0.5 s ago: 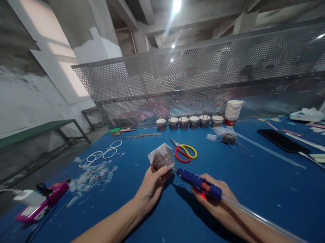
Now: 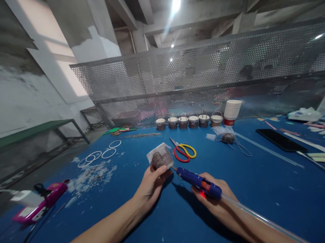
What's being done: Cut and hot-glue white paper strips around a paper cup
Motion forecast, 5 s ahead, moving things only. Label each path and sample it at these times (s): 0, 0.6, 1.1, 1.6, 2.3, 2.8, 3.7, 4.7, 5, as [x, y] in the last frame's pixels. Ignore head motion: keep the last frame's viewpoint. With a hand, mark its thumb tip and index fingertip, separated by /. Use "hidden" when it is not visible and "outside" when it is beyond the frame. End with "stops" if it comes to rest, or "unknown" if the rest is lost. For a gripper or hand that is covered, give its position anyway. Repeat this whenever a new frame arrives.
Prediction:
twine-wrapped paper cup with white trim: [160, 158] [161, 158] [161, 158] [161, 158] [161, 158] [162, 158] [156, 152] stops
blue hot glue gun: [200, 183] [198, 183] [198, 184] [199, 184] [200, 180] [201, 178] [222, 144] [204, 135] [204, 136]
left hand: [167, 165]/[164, 157] [168, 165]/[164, 156] [168, 166]/[165, 158] [169, 166]/[166, 159] [167, 166]/[165, 159] [166, 166]/[165, 160] [161, 159]/[158, 154] [160, 158]/[156, 151] [160, 159]/[157, 151]
right hand: [193, 186]/[194, 189] [193, 187]/[193, 190] [193, 189]/[194, 190] [194, 188]/[194, 189] [194, 185]/[194, 188] [194, 183]/[196, 186] [214, 148]/[210, 156] [200, 137]/[202, 135] [201, 140]/[203, 140]

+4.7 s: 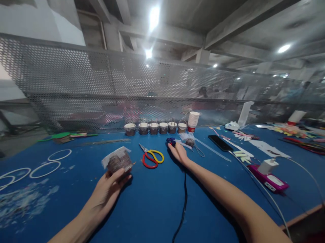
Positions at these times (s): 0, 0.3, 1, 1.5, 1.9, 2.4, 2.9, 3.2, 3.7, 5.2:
twine-wrapped paper cup with white trim: [118, 163] [118, 163] [132, 170] [140, 174] [148, 179] [155, 179] [154, 193] [149, 185] [141, 179] [139, 172]
scissors with red and yellow handles: [150, 157] [150, 157] [150, 157] [150, 157] [150, 157] [150, 157] [150, 157] [150, 157] [148, 156] [178, 169]
left hand: [125, 169]/[121, 162] [125, 170]/[123, 162] [140, 180]/[135, 168] [147, 188]/[137, 172] [152, 194]/[142, 175] [141, 188]/[141, 178] [135, 192]/[146, 185] [138, 195]/[145, 197] [135, 190]/[144, 183] [134, 173]/[136, 176]
right hand: [169, 145]/[170, 142] [169, 147]/[171, 147] [161, 173]/[159, 170] [154, 181]/[155, 165] [147, 195]/[150, 171] [161, 181]/[153, 171] [163, 200]/[149, 177] [164, 196]/[149, 174] [149, 164]/[148, 162] [166, 177]/[163, 162]

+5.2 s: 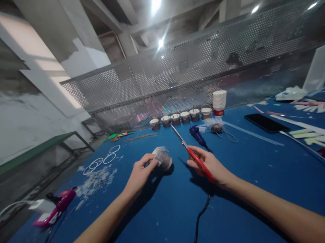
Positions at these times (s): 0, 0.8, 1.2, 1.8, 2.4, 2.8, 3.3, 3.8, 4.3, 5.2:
twine-wrapped paper cup with white trim: [163, 159] [166, 148] [165, 149] [166, 151] [166, 150] [165, 150] [161, 151] [143, 160] [144, 167] [144, 167]
scissors with red and yellow handles: [194, 156] [191, 169] [189, 169] [189, 171] [189, 172] [188, 172] [190, 172] [189, 171] [162, 172] [183, 174]
left hand: [158, 160]/[161, 162] [163, 151]/[163, 152] [161, 154]/[163, 155] [162, 156]/[164, 159] [163, 156]/[165, 158] [164, 156]/[165, 158] [161, 156]/[162, 158] [144, 166]/[146, 170] [127, 169]/[130, 164] [94, 181]/[95, 181]
right hand: [185, 163]/[184, 149] [187, 168]/[185, 155] [187, 167]/[184, 155] [185, 171]/[182, 158] [183, 172]/[181, 160] [182, 174]/[181, 163] [182, 170]/[185, 164] [184, 170]/[184, 160] [163, 171]/[162, 164] [181, 173]/[182, 161]

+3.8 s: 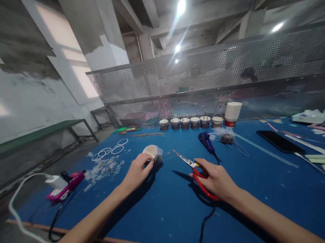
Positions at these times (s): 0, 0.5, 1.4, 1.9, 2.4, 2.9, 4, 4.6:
twine-wrapped paper cup with white trim: [152, 156] [152, 162] [152, 162] [152, 162] [154, 161] [157, 159] [180, 163] [180, 165]
scissors with red and yellow handles: [199, 173] [171, 171] [194, 176] [202, 174] [205, 173] [203, 173] [203, 170] [202, 175]
left hand: [154, 162]/[155, 165] [139, 160]/[141, 157] [103, 167]/[103, 167] [123, 161]/[129, 152] [154, 160]/[156, 161] [154, 159]/[156, 164] [179, 168]/[178, 176] [182, 172]/[180, 171]
right hand: [192, 173]/[192, 163] [171, 169]/[170, 163] [190, 174]/[190, 163] [193, 173]/[195, 169] [193, 172]/[195, 169] [191, 173]/[192, 170] [190, 174]/[190, 162] [190, 175]/[189, 161]

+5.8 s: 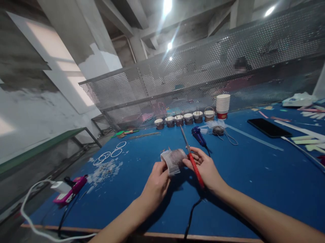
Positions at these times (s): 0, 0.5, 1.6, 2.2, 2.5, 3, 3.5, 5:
twine-wrapped paper cup with white trim: [173, 160] [161, 154] [159, 156] [159, 157] [159, 157] [158, 158] [163, 162] [169, 160]
blue hot glue gun: [198, 136] [198, 136] [198, 136] [196, 133] [197, 132] [199, 135] [195, 160] [188, 170]
scissors with red and yellow handles: [192, 160] [190, 162] [172, 144] stops
left hand: [171, 174]/[178, 172] [156, 163]/[158, 164] [151, 165]/[157, 154] [150, 167]/[158, 156] [156, 161]/[159, 160] [154, 159]/[157, 159] [155, 163]/[159, 157] [162, 160]/[165, 161]
right hand: [181, 161]/[186, 151] [183, 167]/[185, 153] [192, 144]/[197, 148] [194, 137]/[198, 138] [195, 134]/[196, 136] [195, 140]/[199, 148] [189, 166]/[194, 169] [184, 175]/[188, 179]

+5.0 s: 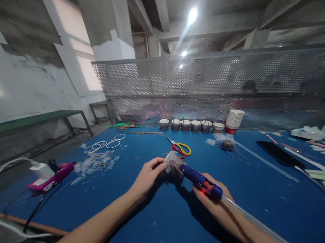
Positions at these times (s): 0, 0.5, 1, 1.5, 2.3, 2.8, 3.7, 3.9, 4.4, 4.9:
blue hot glue gun: [202, 182] [207, 172] [204, 176] [197, 182] [196, 182] [195, 182] [192, 187] [195, 184] [192, 188] [195, 185]
left hand: [169, 163]/[170, 164] [165, 167]/[167, 161] [167, 163]/[166, 163] [166, 161]/[167, 165] [170, 165]/[172, 167] [170, 170]/[173, 168] stops
right hand: [194, 186]/[196, 191] [196, 176]/[203, 187] [194, 181]/[202, 189] [190, 188]/[197, 194] [190, 186]/[194, 193] [191, 187]/[192, 193] [191, 193]/[191, 197] [192, 190]/[191, 193] [192, 193]/[192, 196] [193, 191]/[194, 197]

